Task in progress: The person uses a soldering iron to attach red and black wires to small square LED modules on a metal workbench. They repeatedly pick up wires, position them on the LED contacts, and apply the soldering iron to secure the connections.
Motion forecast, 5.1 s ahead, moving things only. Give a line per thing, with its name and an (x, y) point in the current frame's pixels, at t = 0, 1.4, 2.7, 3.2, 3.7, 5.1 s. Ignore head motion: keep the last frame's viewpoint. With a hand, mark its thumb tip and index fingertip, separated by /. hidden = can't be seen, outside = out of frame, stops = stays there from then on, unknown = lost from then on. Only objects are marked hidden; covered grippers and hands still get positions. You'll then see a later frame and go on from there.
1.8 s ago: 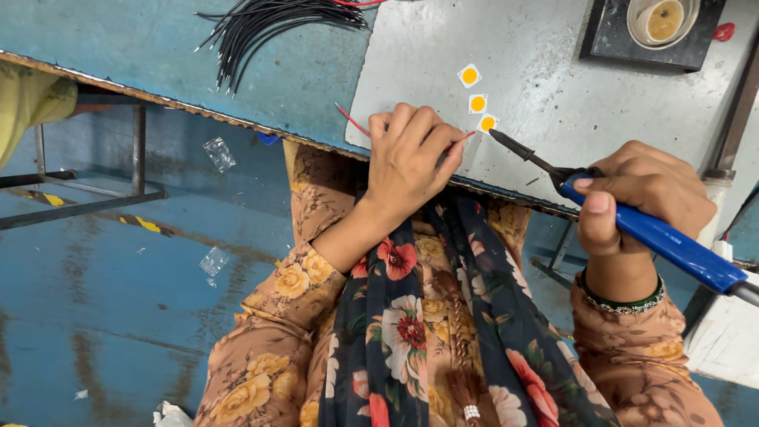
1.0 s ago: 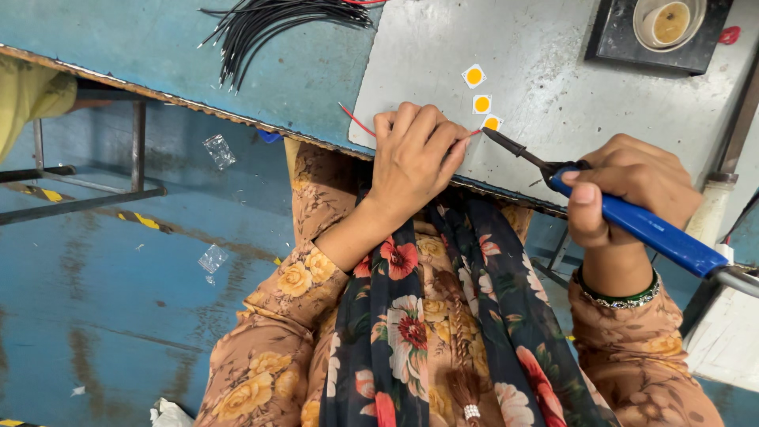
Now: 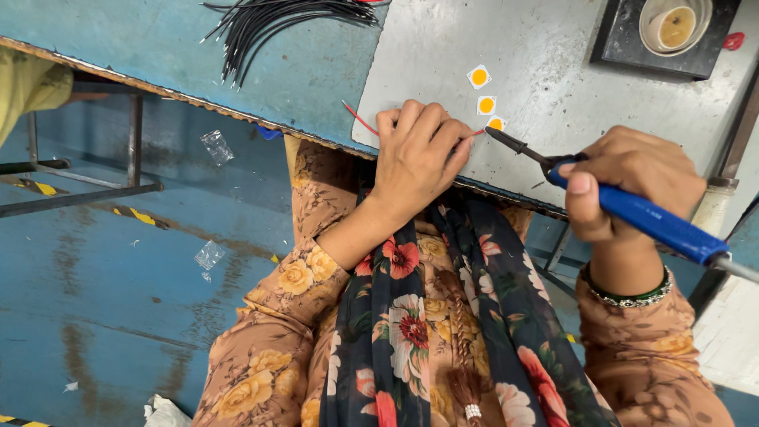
blue-handled soldering iron: (610, 199) (597, 198) (725, 188) (709, 186) (725, 206) (637, 169)
short red wire: (410, 140) (407, 144) hidden outside outside hidden
short red wire: hidden hidden outside outside outside (402, 114)
right hand: (576, 165)/(585, 172) (564, 157)/(575, 176) outside/(747, 191) outside/(738, 190) outside (614, 143)/(617, 142)

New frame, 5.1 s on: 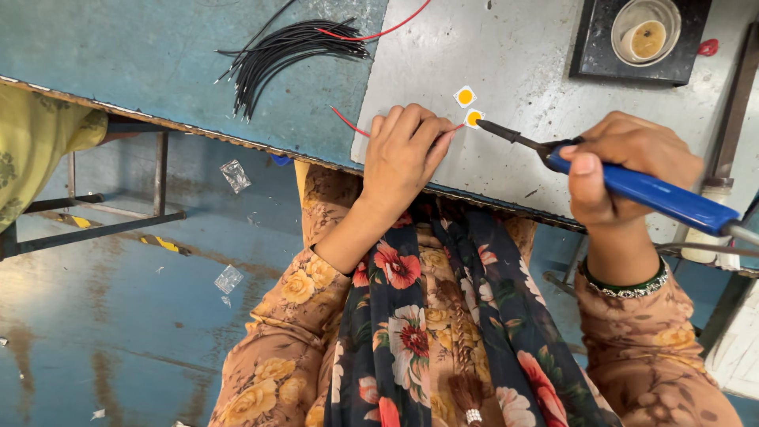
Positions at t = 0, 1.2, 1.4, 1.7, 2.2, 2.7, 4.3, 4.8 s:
blue-handled soldering iron: (607, 176) (583, 165) (574, 169) (568, 171) (588, 157) (575, 155) (651, 169) (655, 176)
short red wire: (395, 135) (396, 136) (397, 136) (397, 135) (398, 126) (400, 127) (376, 82) hidden
square white and yellow LED module: (474, 119) (474, 119) (474, 119) (474, 119) (474, 119) (474, 119) (466, 46) hidden
left hand: (451, 136)/(449, 127) (452, 134)/(448, 128) (452, 134)/(448, 128) (453, 133)/(447, 130) (450, 125)/(442, 124) (450, 124)/(441, 125) (434, 64)/(422, 64) outside
right hand: (582, 152)/(588, 151) (549, 137)/(562, 144) (540, 140)/(555, 149) (531, 139)/(546, 151) (548, 128)/(559, 136) (540, 128)/(553, 138) (706, 164)/(691, 162) (708, 170)/(704, 169)

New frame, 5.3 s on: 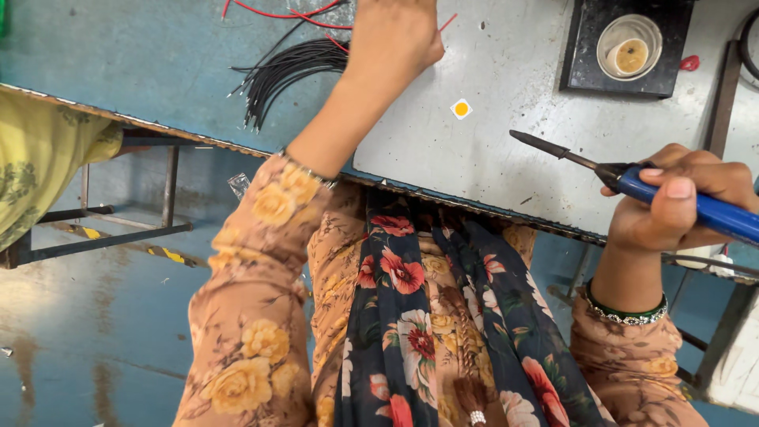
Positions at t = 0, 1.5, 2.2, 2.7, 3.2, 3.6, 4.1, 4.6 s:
blue-handled soldering iron: (640, 184) (565, 139) (556, 142) (551, 141) (548, 138) (535, 142) (548, 144) (540, 141)
short red wire: (397, 50) (385, 107) (384, 107) (381, 108) stops
left hand: (426, 23)/(423, 9) (441, 109)/(434, 104) stops
right hand: (682, 178)/(682, 178) (536, 113)/(550, 120) (524, 119)/(540, 124) (522, 114)/(539, 125) (520, 111)/(537, 121) (505, 114)/(526, 128) (521, 111)/(538, 126) (509, 112)/(528, 125)

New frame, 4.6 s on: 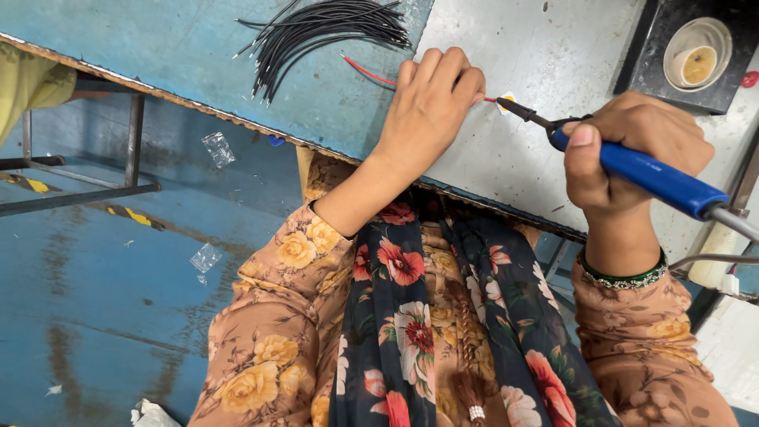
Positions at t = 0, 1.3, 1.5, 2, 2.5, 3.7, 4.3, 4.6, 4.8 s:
short red wire: (417, 90) (417, 68) (432, 73) outside hidden hidden hidden hidden hidden
square white and yellow LED module: (506, 103) (503, 88) (515, 96) outside hidden hidden hidden hidden hidden
left hand: (482, 94)/(474, 88) (476, 86)/(471, 74) (487, 92)/(483, 79) outside outside outside outside outside outside

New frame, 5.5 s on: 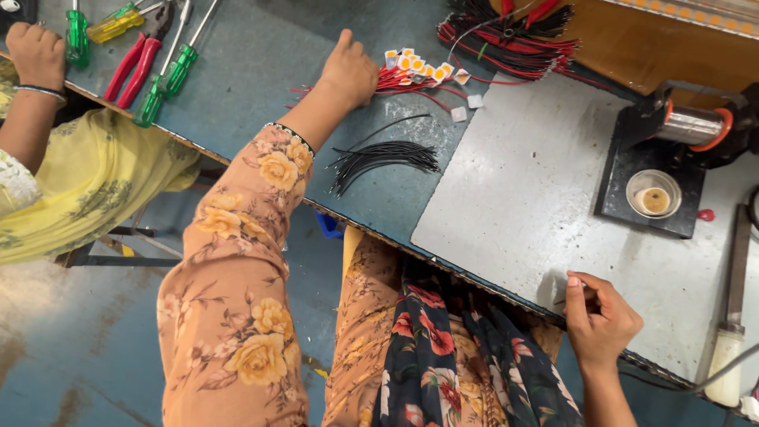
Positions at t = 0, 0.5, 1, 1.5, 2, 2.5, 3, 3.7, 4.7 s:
bunch of red-wired LED modules: (391, 78) (392, 81) (363, 46) (411, 63) (512, 148) (539, 145) (546, 164) (553, 168) (553, 168)
left hand: (364, 91)/(363, 72) (372, 91)/(369, 78) (349, 61)/(336, 41) (407, 91)/(405, 100) (512, 178)/(515, 190) (437, 188)/(445, 179) (416, 191)/(424, 183) (400, 190)/(375, 123) (358, 156)/(345, 134)
right hand: (574, 276)/(575, 273) (574, 284)/(575, 281) (571, 285)/(573, 282) (495, 233)/(482, 216) (505, 151)/(482, 172) (540, 158)/(551, 164) (552, 174)/(560, 164) (570, 257)/(585, 234) (590, 305)/(593, 308)

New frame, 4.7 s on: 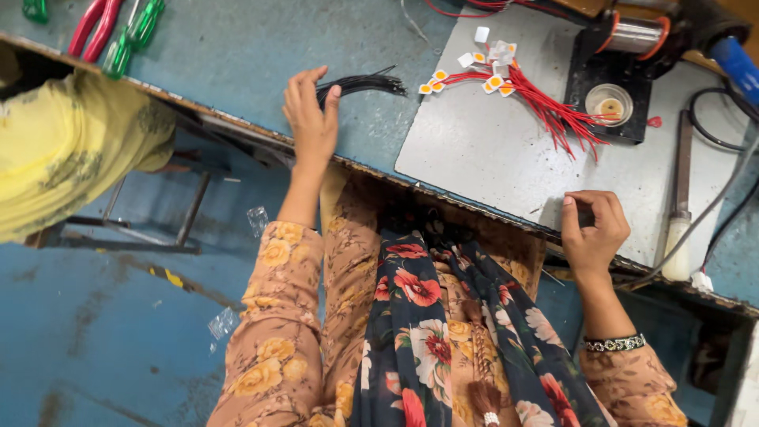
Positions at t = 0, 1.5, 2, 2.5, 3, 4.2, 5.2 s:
bunch of red-wired LED modules: (522, 89) (522, 89) (522, 89) (522, 89) (522, 89) (557, 96) (551, 93)
bunch of short black wires: (353, 83) (359, 76) (357, 80) (357, 84) (388, 76) (390, 63) (390, 63)
left hand: (340, 87)/(325, 66) (334, 81)/(323, 71) (330, 86)/(323, 77) (331, 95)/(321, 85) (382, 89)/(367, 73) (512, 58)/(513, 45) (529, 134)/(536, 106)
right hand: (569, 197)/(571, 199) (571, 200)/(574, 201) (565, 194)/(568, 196) (561, 199)/(567, 197) (601, 154)/(610, 151) (564, 139)/(565, 132) (565, 133)/(564, 123)

